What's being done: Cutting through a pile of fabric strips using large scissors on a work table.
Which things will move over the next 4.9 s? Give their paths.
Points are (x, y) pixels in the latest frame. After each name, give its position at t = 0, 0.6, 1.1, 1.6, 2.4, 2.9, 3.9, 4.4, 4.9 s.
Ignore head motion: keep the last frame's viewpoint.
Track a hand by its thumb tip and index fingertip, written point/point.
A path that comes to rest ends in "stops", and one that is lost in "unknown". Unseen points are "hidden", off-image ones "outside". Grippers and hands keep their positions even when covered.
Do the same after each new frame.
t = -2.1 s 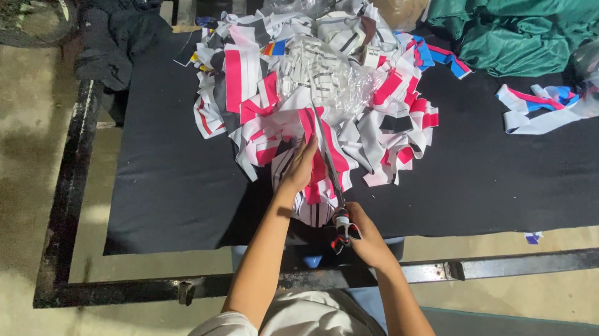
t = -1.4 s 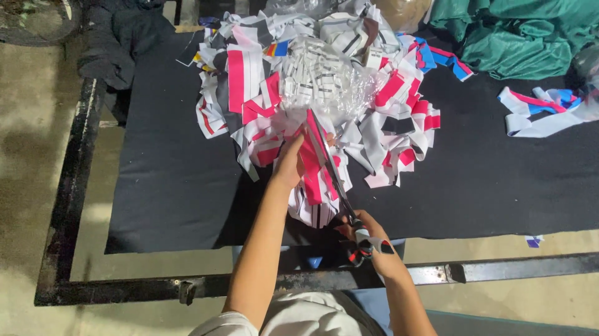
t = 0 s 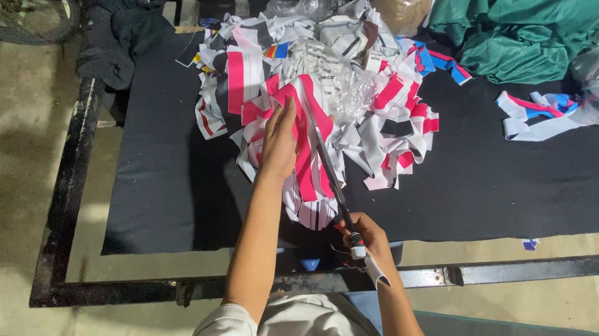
large tailor scissors: (340, 196) (337, 194) (336, 193) (334, 193) (333, 192) (331, 192) (445, 177) (440, 170) (440, 170)
pink and white striped fabric strip: (307, 140) (305, 138) (305, 137) (304, 137) (303, 135) (301, 134) (312, 150) (350, 169) (368, 169)
left hand: (291, 105)/(289, 96) (288, 103)/(286, 96) (285, 102)/(284, 97) (281, 102)/(282, 95) (278, 100)/(277, 94) (277, 100)/(277, 93) (308, 116)/(302, 125) (348, 187)/(338, 193) (356, 191)/(342, 187)
right hand: (347, 232)/(341, 228) (344, 231)/(339, 228) (344, 232)/(339, 230) (343, 232)/(339, 232) (341, 231)/(337, 232) (340, 233)/(335, 231) (427, 203)/(438, 206) (389, 177)/(370, 163) (389, 154)/(392, 159)

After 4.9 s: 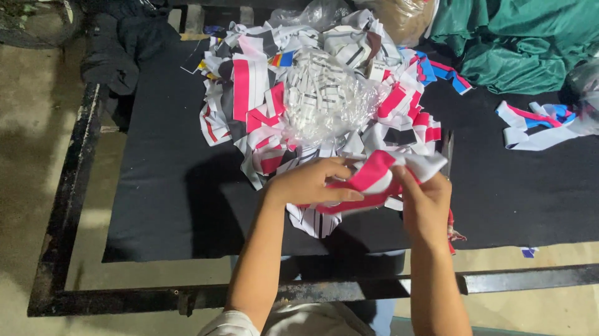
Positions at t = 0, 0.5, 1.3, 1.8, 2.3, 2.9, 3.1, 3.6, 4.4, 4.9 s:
large tailor scissors: (448, 177) (448, 177) (448, 177) (447, 187) (439, 205) (400, 229) (363, 233) (355, 230) (355, 207) (355, 204)
pink and white striped fabric strip: (374, 179) (364, 167) (320, 137) (320, 145) (317, 149) (321, 156) (321, 154) (322, 157) (332, 156) (332, 152)
left hand: (363, 202)/(348, 197) (363, 210)/(358, 194) (322, 139)/(318, 135) (318, 139)/(310, 136) (313, 141)/(306, 145) (312, 136)/(310, 131) (311, 138)/(308, 131) (314, 143)/(314, 134) (322, 153)/(325, 140) (322, 153)/(325, 140)
right hand: (395, 165)/(398, 170) (385, 136)/(385, 137) (395, 147)/(409, 142) (420, 213)/(439, 215) (433, 222)/(424, 229) (404, 268)/(395, 263) (392, 280)/(378, 276) (363, 270)/(350, 259) (359, 244)/(345, 236) (367, 254)/(342, 234)

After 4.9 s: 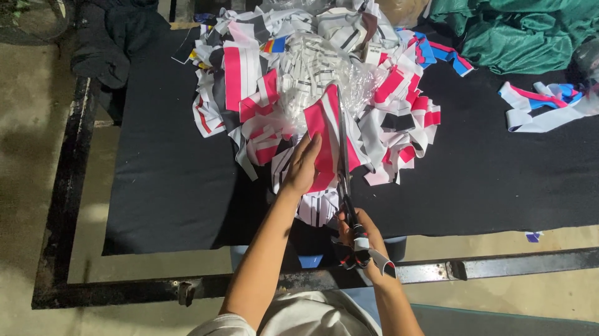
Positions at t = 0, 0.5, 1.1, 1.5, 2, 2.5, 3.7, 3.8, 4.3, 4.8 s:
large tailor scissors: (344, 187) (343, 185) (345, 184) (344, 184) (343, 185) (344, 186) (450, 201) (452, 193) (448, 185) (448, 185)
pink and white striped fabric strip: (328, 138) (327, 138) (327, 138) (328, 137) (328, 136) (328, 137) (313, 160) (315, 159) (328, 156) (342, 160)
left hand: (317, 139)/(320, 126) (314, 139)/(314, 129) (315, 139)/(316, 126) (314, 138)/(313, 129) (313, 138)/(313, 128) (313, 139)/(311, 130) (311, 126)/(311, 138) (313, 127)/(307, 147) (331, 151)/(335, 129) (339, 163)/(336, 133)
right hand: (363, 239)/(338, 221) (362, 236)/(338, 223) (351, 230)/(341, 224) (355, 232)/(341, 225) (350, 227)/(342, 227) (353, 228)/(342, 229) (438, 224)/(443, 242) (438, 214)/(443, 231) (391, 176)/(395, 173) (366, 147)/(372, 144)

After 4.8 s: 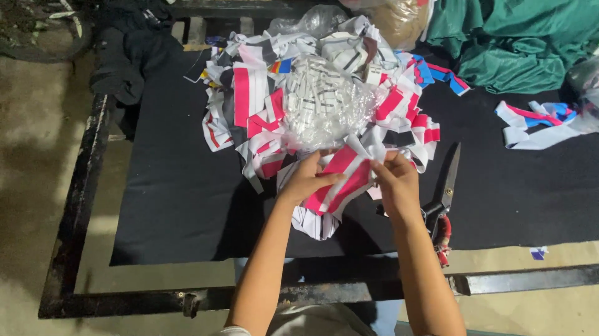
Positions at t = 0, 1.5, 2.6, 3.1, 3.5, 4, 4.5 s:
large tailor scissors: (446, 202) (442, 199) (380, 243) (370, 243) (361, 243) (350, 243) (352, 241)
pink and white striped fabric strip: (344, 175) (316, 162) (320, 169) (311, 174) stops
left hand: (341, 178)/(339, 149) (314, 153)/(308, 162) (311, 144)/(313, 132) (315, 155)/(300, 140) (304, 166)/(273, 144) (299, 178)/(282, 167) (302, 150)/(300, 152)
right hand: (367, 163)/(373, 160) (424, 219)/(437, 232) (390, 278)/(372, 273) unknown

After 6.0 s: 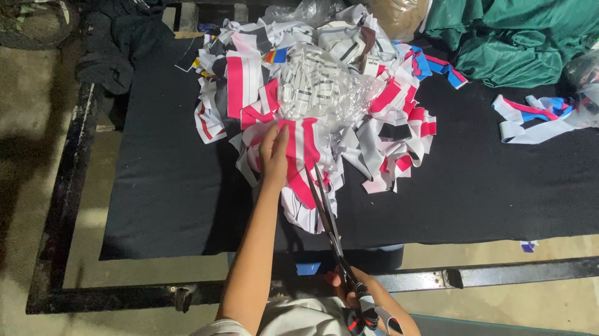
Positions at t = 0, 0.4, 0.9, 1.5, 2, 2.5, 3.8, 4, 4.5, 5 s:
large tailor scissors: (336, 246) (335, 245) (331, 232) (328, 209) (327, 205) stops
left hand: (284, 129)/(279, 120) (286, 130)/(279, 120) (290, 135)/(284, 124) (296, 138)/(285, 127) (296, 138)/(288, 124) (296, 138)/(287, 124) (293, 140)/(297, 137) (293, 137)/(298, 136) (292, 138)/(286, 130) (292, 137)/(284, 126)
right hand: (340, 280)/(332, 284) (343, 274)/(332, 282) (337, 274)/(325, 267) (322, 250)/(320, 248) (324, 245)/(321, 244) (319, 243)/(320, 246) (316, 243)/(319, 248) (317, 243)/(318, 247) (317, 241)/(322, 249) (318, 240)/(324, 249)

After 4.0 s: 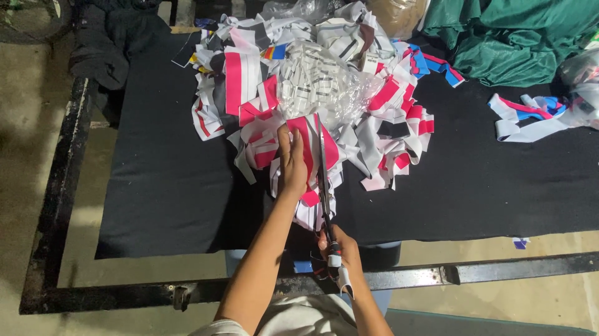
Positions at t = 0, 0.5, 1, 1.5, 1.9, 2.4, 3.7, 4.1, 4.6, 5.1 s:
large tailor scissors: (326, 203) (325, 203) (325, 202) (324, 203) (324, 203) (334, 215) (432, 185) stops
pink and white striped fabric strip: (313, 152) (312, 152) (312, 152) (311, 153) (310, 152) (312, 154) (321, 159) (331, 169) (337, 160) (349, 166)
left hand: (294, 133)/(300, 132) (294, 134)/(286, 127) (294, 133)/(284, 122) (293, 132)/(292, 122) (293, 132)/(291, 121) (296, 134)/(283, 123) (318, 145)/(310, 124) (340, 161)/(337, 154) (341, 151)/(334, 153) (334, 150)/(336, 165)
right hand: (317, 239)/(319, 244) (318, 237)/(323, 245) (319, 237)/(325, 246) (319, 237)/(325, 247) (317, 236)/(331, 249) (340, 255)/(332, 255) (388, 183)/(395, 176) (344, 145)/(345, 144) (361, 149)/(362, 143) (375, 166)/(368, 172)

